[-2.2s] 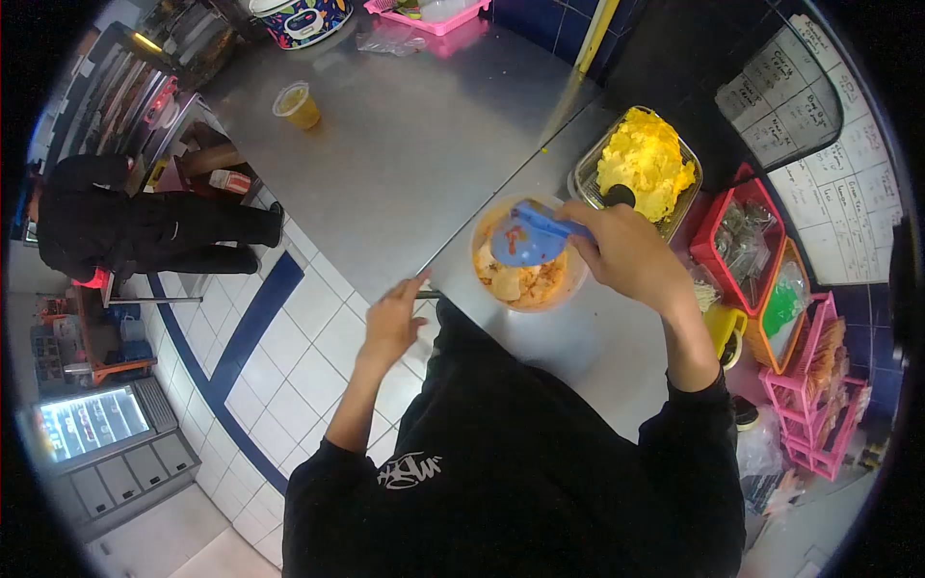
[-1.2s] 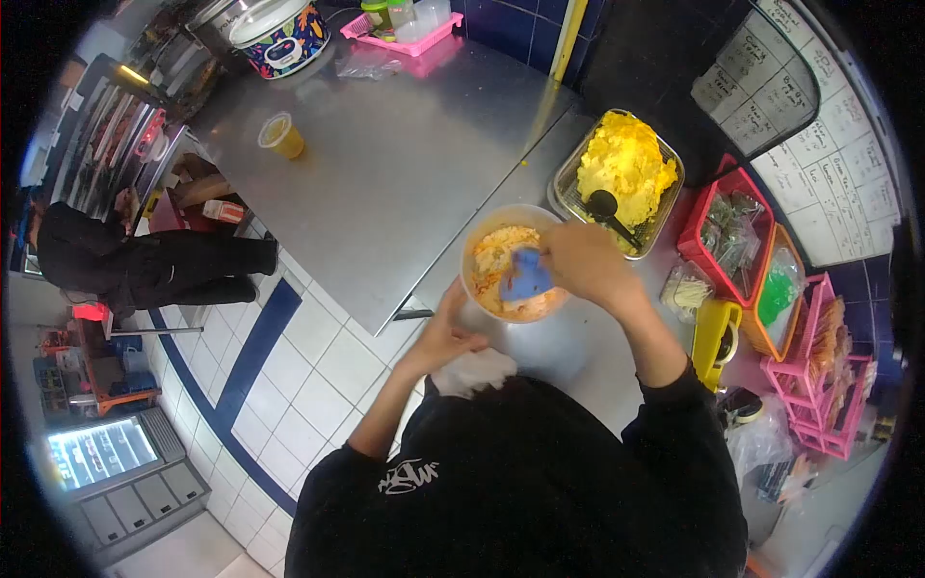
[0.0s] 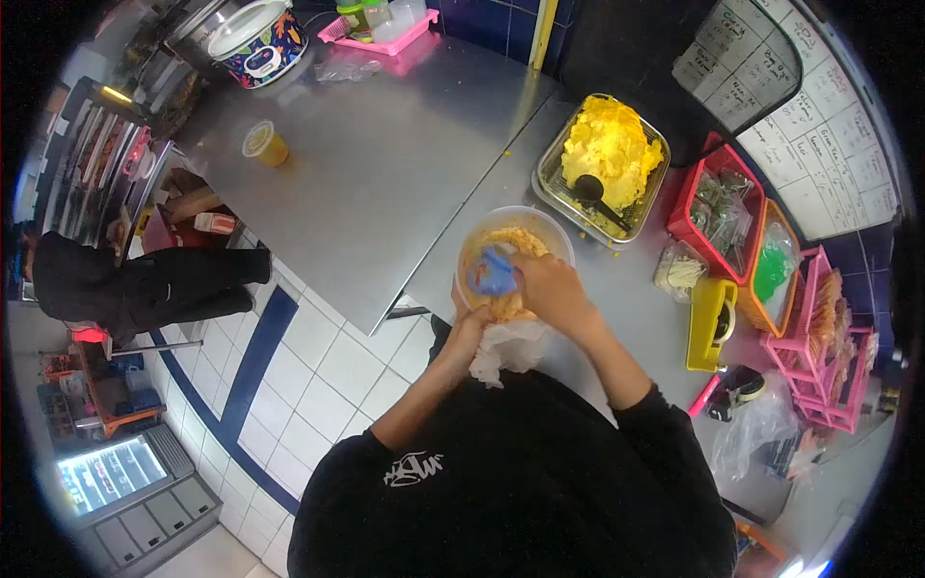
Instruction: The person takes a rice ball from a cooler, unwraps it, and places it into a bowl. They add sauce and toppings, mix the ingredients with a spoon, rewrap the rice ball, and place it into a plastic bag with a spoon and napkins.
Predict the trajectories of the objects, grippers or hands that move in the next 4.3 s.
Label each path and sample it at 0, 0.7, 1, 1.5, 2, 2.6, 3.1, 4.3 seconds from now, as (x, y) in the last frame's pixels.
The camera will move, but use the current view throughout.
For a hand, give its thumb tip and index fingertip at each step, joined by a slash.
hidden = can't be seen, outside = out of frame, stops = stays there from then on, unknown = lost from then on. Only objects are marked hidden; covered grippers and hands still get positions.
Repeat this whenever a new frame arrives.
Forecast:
blue plastic ladle: (497, 270) (514, 276) (493, 247) (530, 286) (524, 253) (522, 274) (510, 283) (531, 273)
seasoned rice ball: (509, 270) (494, 267) (493, 286) (515, 270) (499, 263) (518, 255) (522, 255) (504, 261)
left hand: (492, 316)/(466, 280) (500, 317)/(471, 287) (500, 321)/(466, 288) (513, 329)/(479, 277) (499, 317)/(457, 268) (504, 318)/(465, 265) (500, 320)/(465, 270) (516, 316)/(473, 266)
right hand: (520, 276)/(517, 265) (545, 272)/(542, 267) (526, 258)/(522, 245) (560, 293)/(555, 294) (560, 284)/(557, 271) (551, 276)/(547, 259) (535, 293)/(540, 287) (555, 285)/(551, 289)

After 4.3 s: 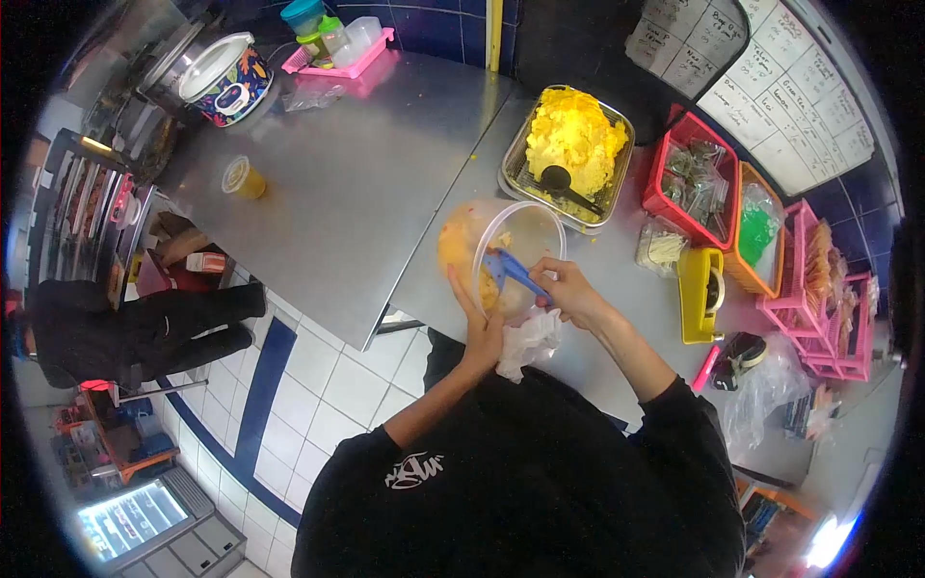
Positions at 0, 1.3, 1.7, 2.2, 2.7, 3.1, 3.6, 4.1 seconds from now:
blue plastic ladle: (507, 269) (509, 246) (483, 257) (438, 203) (438, 203) (438, 207) (457, 211) (457, 232)
round clear plastic tub: (502, 256) (488, 257) (480, 237) (442, 216) stops
white wrapping paper: (529, 341) (529, 341) (529, 341) (484, 340) (489, 326) (458, 334) (460, 307) (460, 307)
seasoned rice ball: (477, 260) (472, 268) (473, 228) (440, 238) (440, 238) (440, 238) (438, 231) (445, 233)
left hand: (497, 312)/(448, 269) (488, 308)/(438, 280) (475, 285)/(432, 257) (467, 306)/(457, 284) (439, 317)/(446, 308) (429, 300)/(413, 269) (468, 267)/(388, 239) (475, 261)/(391, 232)
right hand: (531, 276)/(528, 281) (542, 250)/(540, 244) (494, 254)/(501, 251) (506, 308)/(512, 294) (529, 289)/(535, 278) (428, 177)/(413, 156) (466, 191)/(466, 181) (468, 207)/(464, 208)

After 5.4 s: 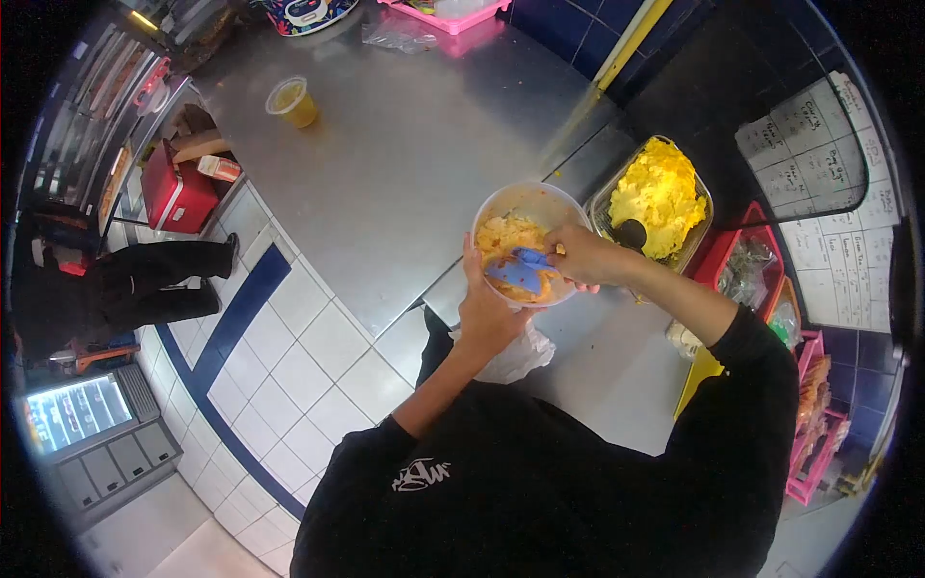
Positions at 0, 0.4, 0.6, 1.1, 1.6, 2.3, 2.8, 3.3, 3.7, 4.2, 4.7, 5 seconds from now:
blue plastic ladle: (523, 267) (545, 241) (544, 259) (536, 264) (599, 208) (520, 327) (502, 332) (498, 334) (550, 270) (548, 164) (573, 102) (573, 102)
round clear plastic tub: (530, 246) (531, 246) (532, 247) (534, 246) (539, 236) (539, 236) (539, 236) (539, 236) (539, 236) (546, 155) (563, 105) (563, 105)
white wrapping paper: (517, 354) (517, 354) (517, 354) (517, 354) (504, 354) (489, 351) (493, 357) (495, 358) (498, 356) (503, 350) (511, 351) (519, 366)
seasoned rice ball: (515, 256) (518, 263) (522, 263) (517, 264) (582, 194) (500, 327) (498, 333) (497, 340) (495, 344) (496, 346) (503, 344) (511, 352)
left hand: (543, 307)/(474, 244) (537, 310)/(477, 245) (541, 310)/(477, 245) (545, 308)/(484, 242) (478, 336)/(474, 302) (470, 352)/(445, 296) (488, 377)/(450, 324) (480, 381)/(435, 326) (482, 386)/(435, 336) (496, 389)/(451, 338) (492, 382)/(467, 341) (464, 385)/(495, 363)
right hand: (555, 265)/(554, 268) (579, 239)/(577, 245) (571, 249)/(567, 243) (566, 263)/(565, 269) (646, 243)/(636, 241) (566, 350)/(558, 350) (538, 376)/(529, 349) (532, 383)/(516, 362) (584, 348)/(601, 309) (527, 209)/(509, 173) (514, 389)/(520, 372) (545, 403)/(551, 393)

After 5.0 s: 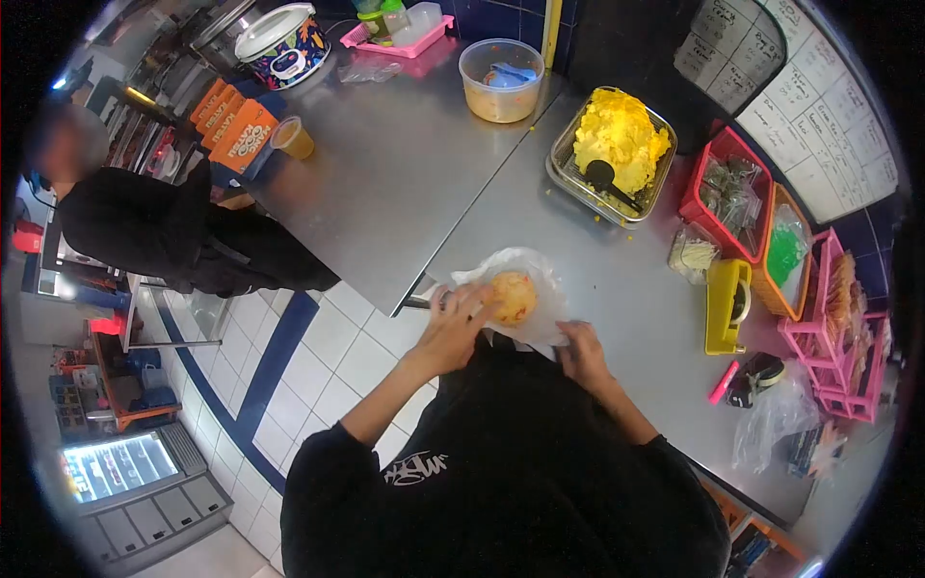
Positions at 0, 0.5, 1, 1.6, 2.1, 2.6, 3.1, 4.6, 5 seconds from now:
white wrapping paper: (513, 296) (518, 293) (512, 290) (515, 283) (501, 289) (500, 286) (517, 287) (529, 282) (523, 186)
seasoned rice ball: (510, 296) (514, 291) (515, 282) (518, 275) hidden hidden hidden hidden hidden
left hand: (471, 333)/(491, 299) (476, 313)/(468, 299) (511, 326)/(514, 315) (521, 312)/(532, 295) (517, 304)/(522, 283) (482, 284)/(485, 273) (485, 278)/(485, 267) (517, 300)/(514, 282) (480, 197)/(460, 178)
right hand: (557, 345)/(558, 329) (563, 309)/(572, 301) (546, 261)/(545, 242) (515, 240)/(516, 235) (537, 281)/(526, 274) (531, 305)/(523, 292) (553, 292)/(558, 277) (552, 259)/(537, 261) (559, 153)/(546, 149)

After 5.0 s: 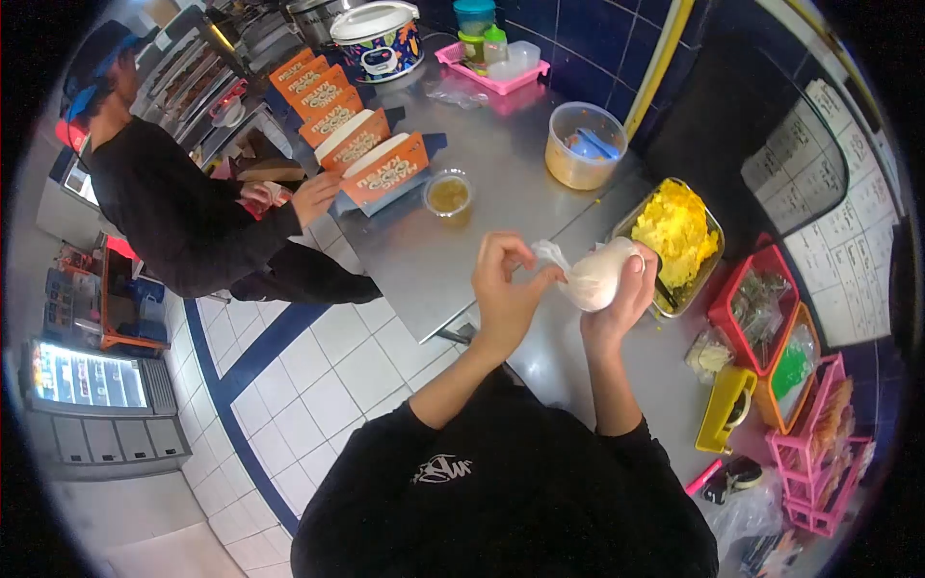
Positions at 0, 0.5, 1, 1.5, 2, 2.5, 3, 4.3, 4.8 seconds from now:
white wrapping paper: (596, 275) (484, 176) (471, 127) (481, 125) stops
sealed plastic cup of yellow drink: (449, 197) (449, 197) (452, 216) (598, 369) (694, 466) stops
small clear plastic bag: hidden hidden hidden hidden hidden hidden (800, 387) (798, 381) (834, 406)
left hand: (554, 271)/(543, 249) (482, 191)/(451, 167) (474, 224)/(440, 190) (607, 391)/(609, 349) (685, 501)/(711, 432) (785, 424)/(801, 404) (791, 412)/(801, 399) (793, 404)/(807, 388) (803, 436)/(809, 416)
right hand: (637, 257)/(624, 246) (483, 152)/(501, 158) (461, 106)/(481, 111) (735, 350)/(744, 328) (805, 383)/(810, 381) (805, 376)/(807, 373) (802, 377)/(805, 377) (807, 372)/(811, 366) (837, 440)/(834, 439)

